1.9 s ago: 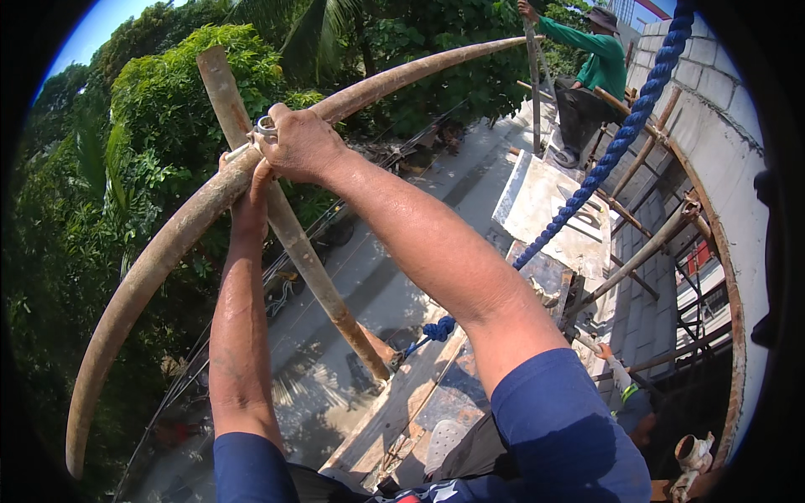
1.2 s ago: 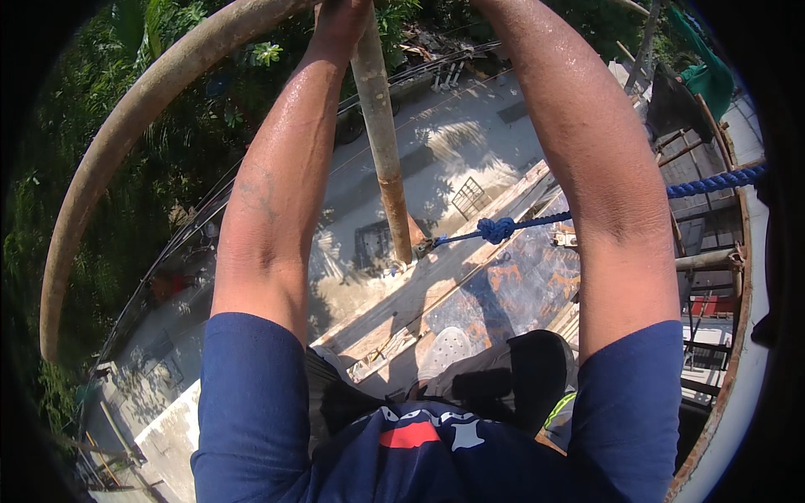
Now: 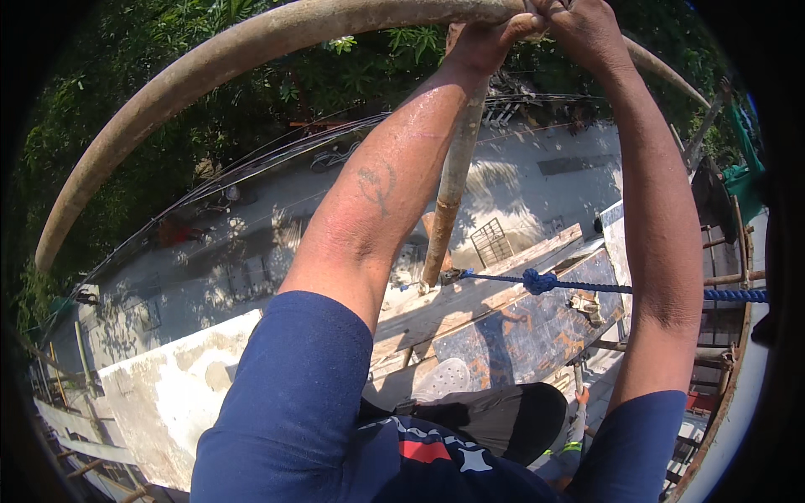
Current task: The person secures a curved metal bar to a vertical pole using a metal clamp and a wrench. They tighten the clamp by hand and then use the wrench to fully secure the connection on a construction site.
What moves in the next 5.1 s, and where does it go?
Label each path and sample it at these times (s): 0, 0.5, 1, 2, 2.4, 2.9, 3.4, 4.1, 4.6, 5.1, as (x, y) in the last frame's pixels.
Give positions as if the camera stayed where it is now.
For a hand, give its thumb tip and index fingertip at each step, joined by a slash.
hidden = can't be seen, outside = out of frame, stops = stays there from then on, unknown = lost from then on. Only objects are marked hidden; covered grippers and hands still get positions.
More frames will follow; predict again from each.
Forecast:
silver ring wrench: hidden (573, 1) (613, 32) (603, 37) (563, 43) (590, 63) (591, 66) (601, 61) (551, 3) (660, 140)
left hand: (543, 33)/(529, 17) (557, 35)/(533, 1) (549, 38)/(544, 12) (516, 14)/outside (501, 15)/outside (504, 18)/outside (508, 19)/outside (526, 25)/outside (533, 29)/outside (517, 28)/outside
right hand: outside outside (582, 20)/(580, 3) (577, 5)/(575, 16) outside (515, 1)/outside outside outside/(543, 0) outside/(547, 4) (616, 118)/(573, 107)

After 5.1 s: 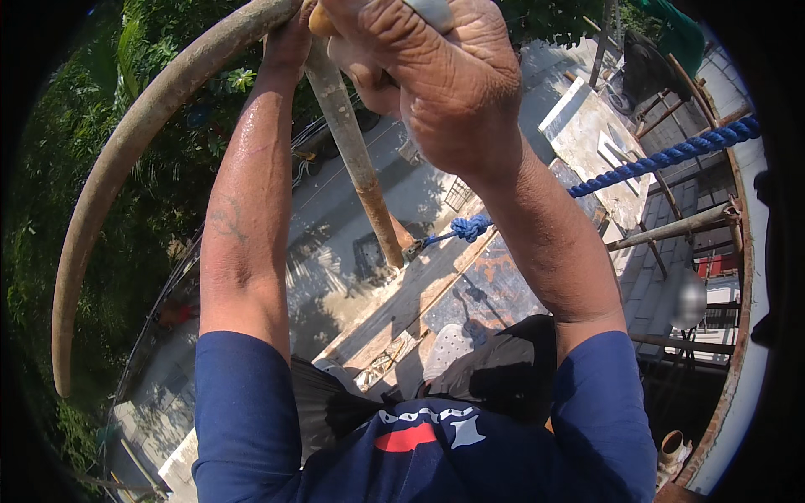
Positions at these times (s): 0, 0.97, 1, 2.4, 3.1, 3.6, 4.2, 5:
silver ring wrench: (430, 13) (549, 262) (550, 262) (552, 180) (584, 135) (547, 151) (572, 253) (320, 28)
left hand: (328, 4)/outside outside outside (294, 13)/(293, 18) unknown
right hand: (322, 42)/(322, 57) (556, 242)/(541, 247) (559, 246)/(543, 250) (541, 172)/(537, 181) (559, 112)/(565, 130) (522, 139)/(534, 153) (569, 249)/(561, 253) (331, 34)/(325, 40)

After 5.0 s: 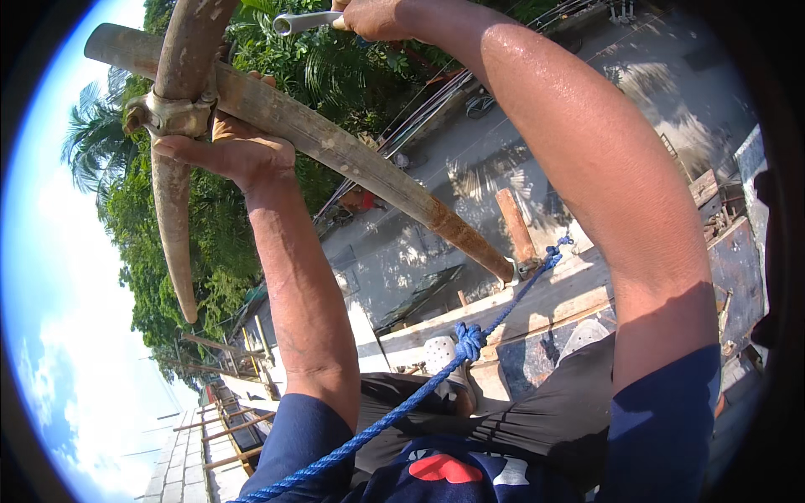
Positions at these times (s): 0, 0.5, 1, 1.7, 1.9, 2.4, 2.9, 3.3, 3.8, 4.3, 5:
silver ring wrench: (330, 19) (364, 48) (542, 101) (447, 46) (433, 56) (292, 51) (243, 29) (227, 22) (270, 43) (318, 22) (368, 13)
left hand: (163, 161)/(216, 75) (162, 165)/(222, 75) (171, 149)/(220, 73) (162, 162)/(215, 71) (163, 164)/(213, 71) (169, 161)/(219, 82) (186, 154)/(229, 87) (170, 163)/(214, 87) (157, 152)/(193, 87) (179, 131)/(218, 71) (183, 118)/(239, 47)
right hand: (347, 21)/(352, 26) (340, 50)/(348, 59) (514, 81)/(525, 90) (414, 48)/(420, 57) (430, 79)/(417, 54) (244, 28)/(252, 49) (260, 16)/(258, 44) (239, 33)/(245, 50) (248, 39)/(236, 56) (283, 29)/(292, 38) (370, 18)/(412, 13)

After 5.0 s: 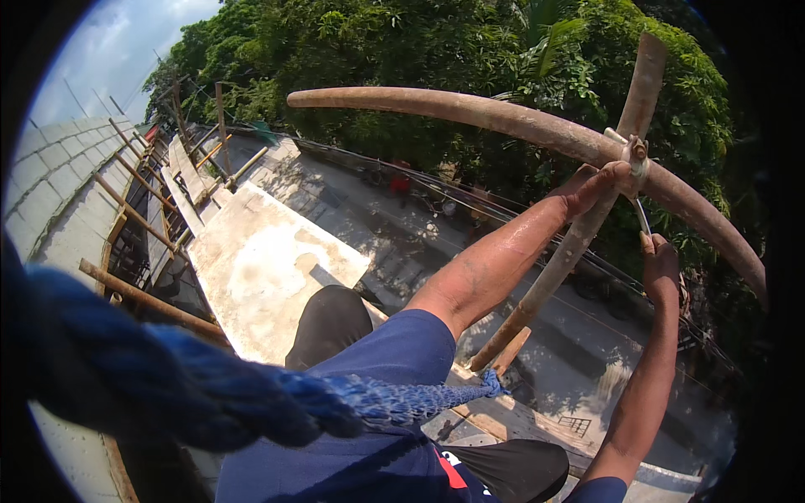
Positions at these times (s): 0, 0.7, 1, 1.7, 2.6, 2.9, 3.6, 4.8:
silver ring wrench: (645, 226) (632, 237) (626, 227) (643, 255) (641, 220) (629, 181) (642, 148) (614, 185)
left hand: (623, 167)/(634, 165) (617, 162)/(624, 165) (605, 151)/(618, 152) (583, 144)/(599, 142) (599, 142)/(608, 127) (597, 141)/(607, 137) (601, 154)/(622, 170) (596, 137)/(604, 133)
right hand: (644, 231)/(649, 252) (626, 243)/(621, 257) (624, 229)/(618, 239) (650, 229)/(641, 238) (638, 208)/(631, 208) (635, 161)/(628, 158) (638, 155)/(628, 148) (615, 167)/(590, 180)

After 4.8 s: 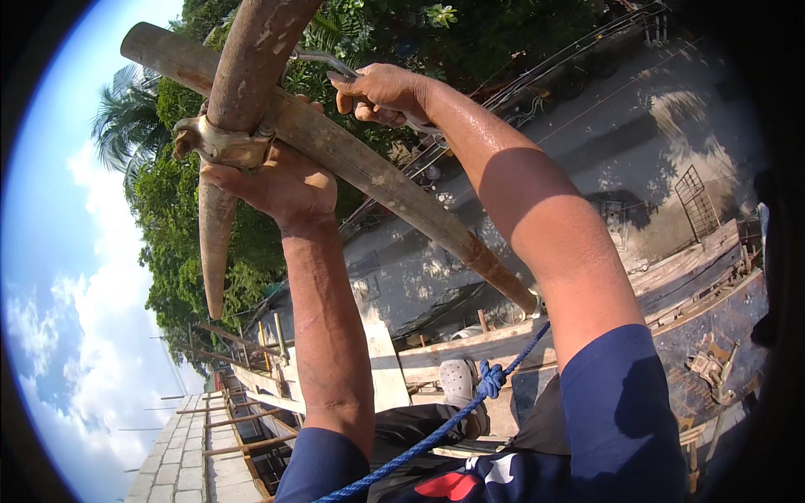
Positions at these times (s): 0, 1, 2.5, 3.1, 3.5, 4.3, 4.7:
silver ring wrench: (352, 78) (332, 93) (336, 101) (313, 47) (351, 69) (334, 60) (323, 54)
right hand: (318, 78)/(339, 111) (329, 128)/(340, 133) (319, 99)/(333, 110) (339, 56)/(351, 47) (338, 84)/(353, 80) (335, 55)/(365, 51) (336, 56)/(363, 52)

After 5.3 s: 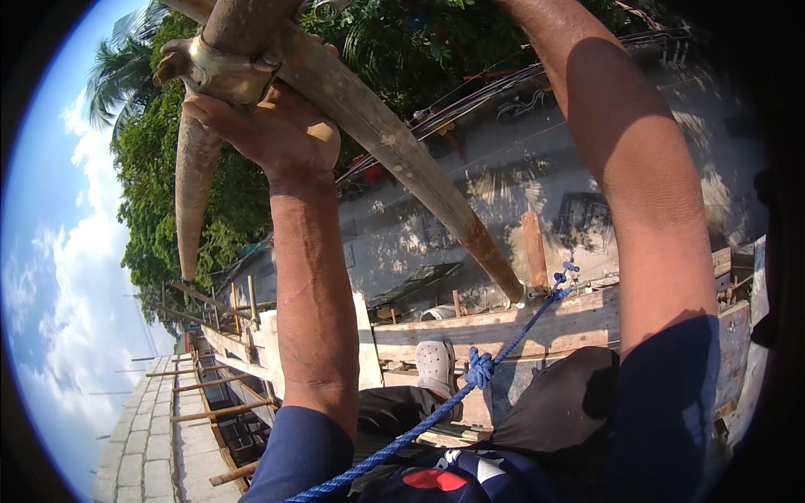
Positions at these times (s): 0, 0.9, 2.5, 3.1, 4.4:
silver ring wrench: (346, 21) (351, 53) (380, 51) (450, 7) (377, 68)
left hand: (180, 128)/(257, 38) (183, 129)/(268, 40) (204, 106)/(247, 37) (208, 92)/(266, 21) (178, 121)/(254, 34)
right hand: outside (330, 57)/(337, 67) (340, 35)/(349, 48) (430, 5)/(448, 14) (375, 76)/(387, 95)

